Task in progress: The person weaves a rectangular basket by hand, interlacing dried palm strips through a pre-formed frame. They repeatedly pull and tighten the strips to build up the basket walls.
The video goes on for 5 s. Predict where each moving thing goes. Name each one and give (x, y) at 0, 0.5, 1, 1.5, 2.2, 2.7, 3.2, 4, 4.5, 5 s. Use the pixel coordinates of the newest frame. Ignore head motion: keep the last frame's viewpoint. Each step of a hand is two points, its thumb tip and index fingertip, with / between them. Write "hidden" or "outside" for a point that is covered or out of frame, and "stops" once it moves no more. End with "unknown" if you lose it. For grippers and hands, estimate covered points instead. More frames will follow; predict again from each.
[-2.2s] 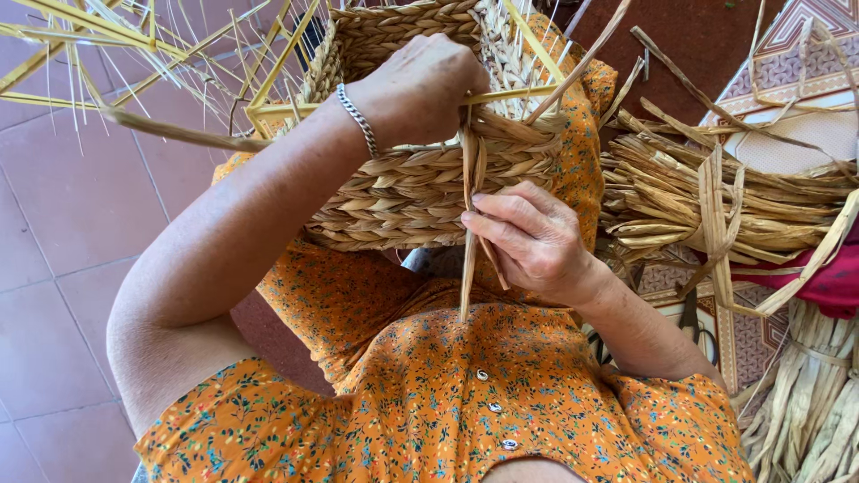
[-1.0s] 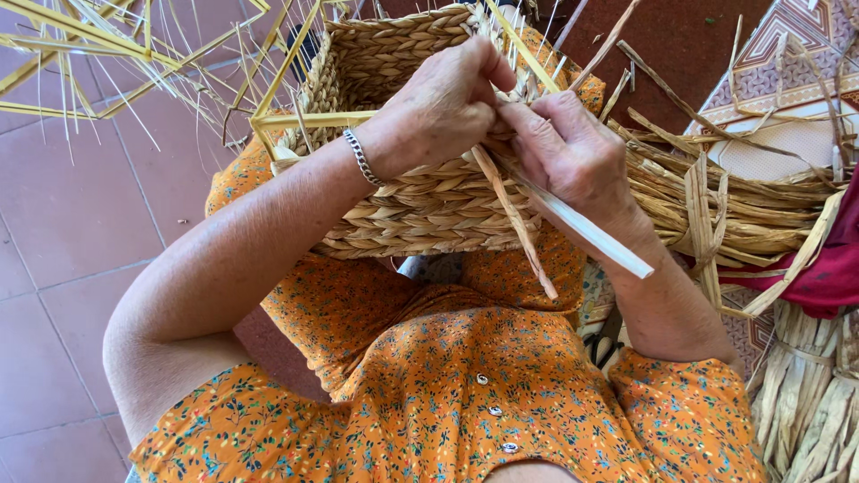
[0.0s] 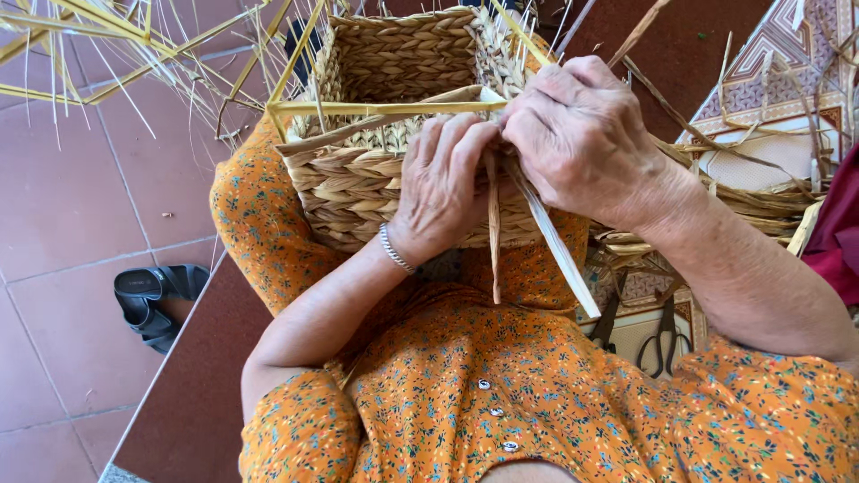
dried palm weaving strips: (513, 172) (478, 165) (526, 155) (516, 161) (508, 138) (523, 151) (511, 144) (516, 149) (536, 151) (526, 155)
left hand: (502, 172)/(490, 119) (493, 160)/(495, 131) (489, 155)/(496, 134) (467, 166)/(496, 114) (485, 134)/(491, 97) (497, 152)/(509, 132) (492, 138)/(489, 129) (490, 128)/(494, 115) (500, 115)/(518, 72) (509, 106)/(518, 80)
right hand: (515, 127)/(522, 133) (531, 145)/(512, 129) (580, 205)/(588, 179) (538, 197)/(560, 176) (505, 143)/(516, 132) (498, 147)/(513, 142) (516, 130)/(551, 129) (541, 119)/(544, 132) (606, 221)/(643, 197) (563, 213)/(571, 175)

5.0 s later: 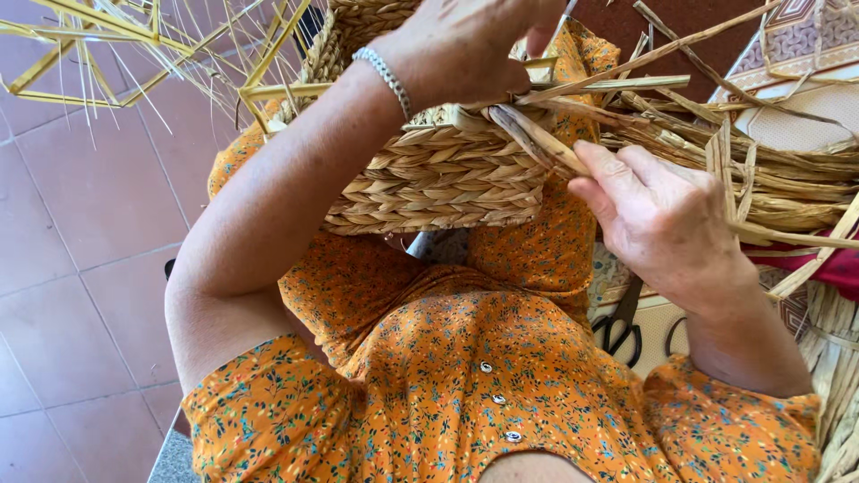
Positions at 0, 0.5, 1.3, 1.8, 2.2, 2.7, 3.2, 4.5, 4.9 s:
dried palm weaving strips: (537, 127) (554, 109) (524, 112) (520, 105) (520, 105) (520, 109) (541, 93) (544, 120) (539, 120)
left hand: (519, 75)/(528, 45) (522, 119)/(529, 108) (515, 101)/(516, 79) (517, 91)/(511, 60) (507, 97)/(522, 61) (494, 145)/(541, 103) (489, 80)/(527, 57) (508, 105)/(504, 102) (512, 109)/(509, 101)
right hand: (575, 189)/(583, 148) (588, 102)/(590, 91) (519, 135)/(523, 123) (529, 113)/(516, 94) (534, 103)/(527, 97) (567, 54)/(557, 65) (624, 40)/(613, 38) (662, 148)/(660, 144) (550, 155)/(559, 126)

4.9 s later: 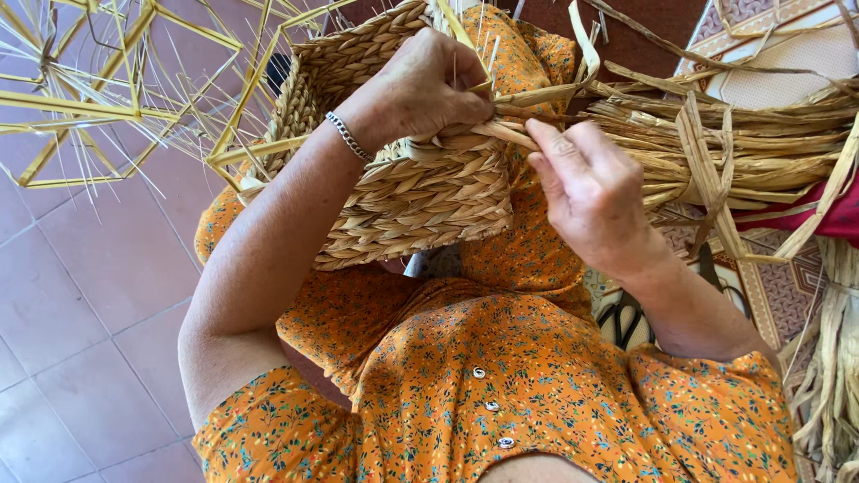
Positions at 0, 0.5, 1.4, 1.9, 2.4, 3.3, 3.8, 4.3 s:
rectangular woven basket: (383, 141) (380, 141) (379, 141) (381, 141) (372, 136) (420, 129) (511, 108) (531, 100)
dried palm weaving strips: (513, 121) (512, 110) (509, 108) (498, 106) (500, 103) (408, 129) (377, 224) (439, 207)
left hand: (485, 114)/(481, 107) (470, 108)/(473, 114) (474, 108)/(471, 121) (486, 102)/(465, 126) (497, 86)/(462, 99) (277, 115)/(269, 125) (284, 171)/(282, 168) (369, 158)/(319, 102)
right hand: (528, 154)/(531, 124) (525, 107)/(531, 80) (528, 92)/(527, 82) (515, 89)/(513, 77) (483, 78)/(491, 71) outside outside (683, 6)/outside

